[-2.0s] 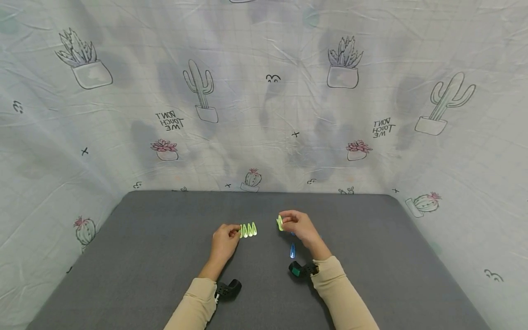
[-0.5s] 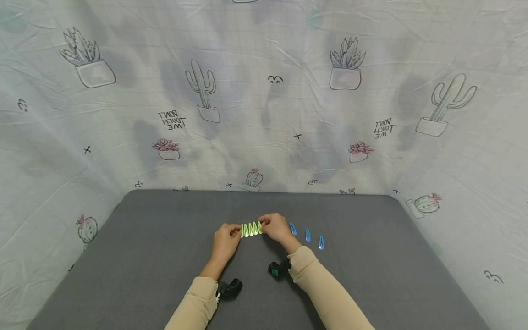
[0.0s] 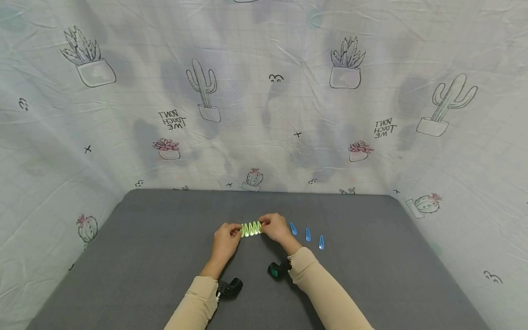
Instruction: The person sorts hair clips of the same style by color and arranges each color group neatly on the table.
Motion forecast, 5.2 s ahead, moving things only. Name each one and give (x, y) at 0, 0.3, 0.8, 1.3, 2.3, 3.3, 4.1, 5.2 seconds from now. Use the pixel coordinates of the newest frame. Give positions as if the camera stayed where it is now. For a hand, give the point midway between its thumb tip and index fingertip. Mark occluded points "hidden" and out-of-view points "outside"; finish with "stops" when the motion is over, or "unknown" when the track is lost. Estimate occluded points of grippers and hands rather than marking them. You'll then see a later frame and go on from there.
lime green snap hair clip: (282, 226) (282, 226) (282, 226) (282, 226) (281, 224) (272, 225) (265, 227) (264, 226)
right hand: (257, 227) (260, 224) (274, 219) (281, 221) (278, 224) (269, 225) (262, 226) (263, 223)

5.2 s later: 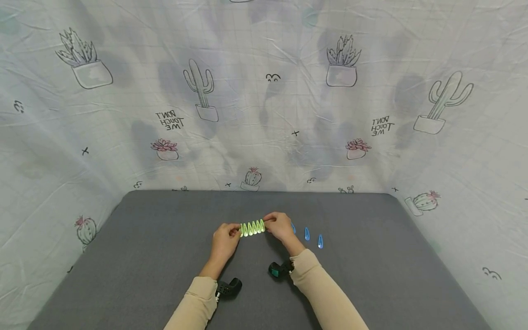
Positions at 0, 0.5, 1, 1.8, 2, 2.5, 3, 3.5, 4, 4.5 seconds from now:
blue snap hair clip: (293, 250) (293, 250) (293, 250) (293, 249) (293, 248) (293, 247) (291, 249) (288, 249) (281, 249) (251, 244)
left hand: (237, 231) (238, 227) (270, 241) (291, 249) (292, 249) (291, 249) (287, 248) (285, 247) (277, 248) (248, 242)
right hand: (261, 223) (272, 221) (299, 227) (320, 240) stops

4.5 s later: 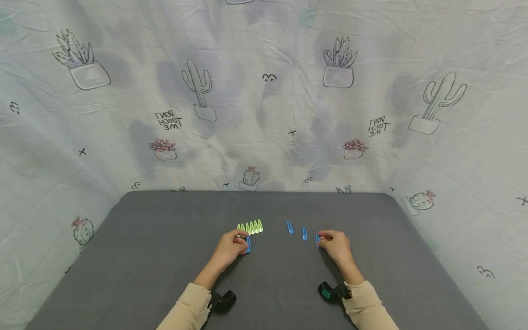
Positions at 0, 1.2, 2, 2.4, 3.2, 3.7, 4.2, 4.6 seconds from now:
blue snap hair clip: (318, 240) (318, 239) (318, 237) (316, 236) (291, 240) (268, 241) (250, 243) (245, 244)
left hand: (245, 243) (234, 247) stops
right hand: (318, 240) (318, 240) (317, 238) (316, 237) (289, 240) (266, 242) (248, 243) (243, 244)

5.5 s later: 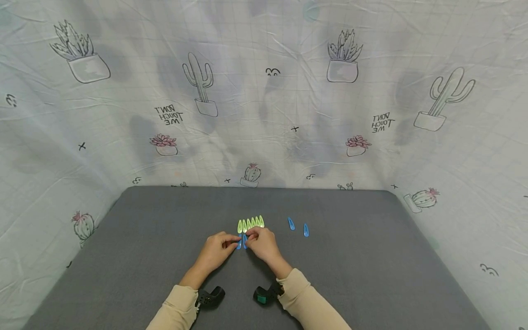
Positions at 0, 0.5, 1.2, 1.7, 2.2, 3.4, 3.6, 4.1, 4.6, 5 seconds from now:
blue snap hair clip: (306, 230) (306, 230) (306, 230) (306, 230) (306, 230) (306, 228) (305, 228) (305, 229) (297, 229) (286, 233)
right hand: (244, 241) (251, 233) (280, 227) (293, 225) (302, 223) (304, 228) (304, 227) (304, 226) (296, 226) (283, 230)

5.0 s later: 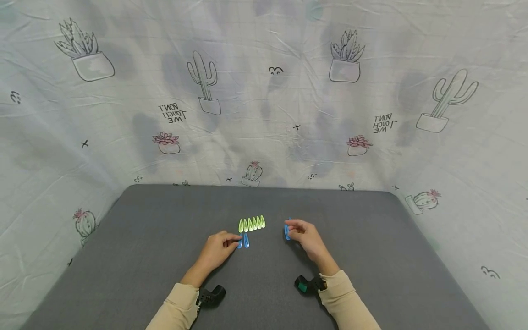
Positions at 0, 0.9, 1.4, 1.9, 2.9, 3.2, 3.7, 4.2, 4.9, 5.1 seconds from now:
blue snap hair clip: (287, 233) (264, 237) (255, 239) stops
right hand: (284, 229) (261, 234) (251, 236) (248, 239) (249, 239) (252, 238) (267, 231) (284, 225) (292, 222) (291, 222)

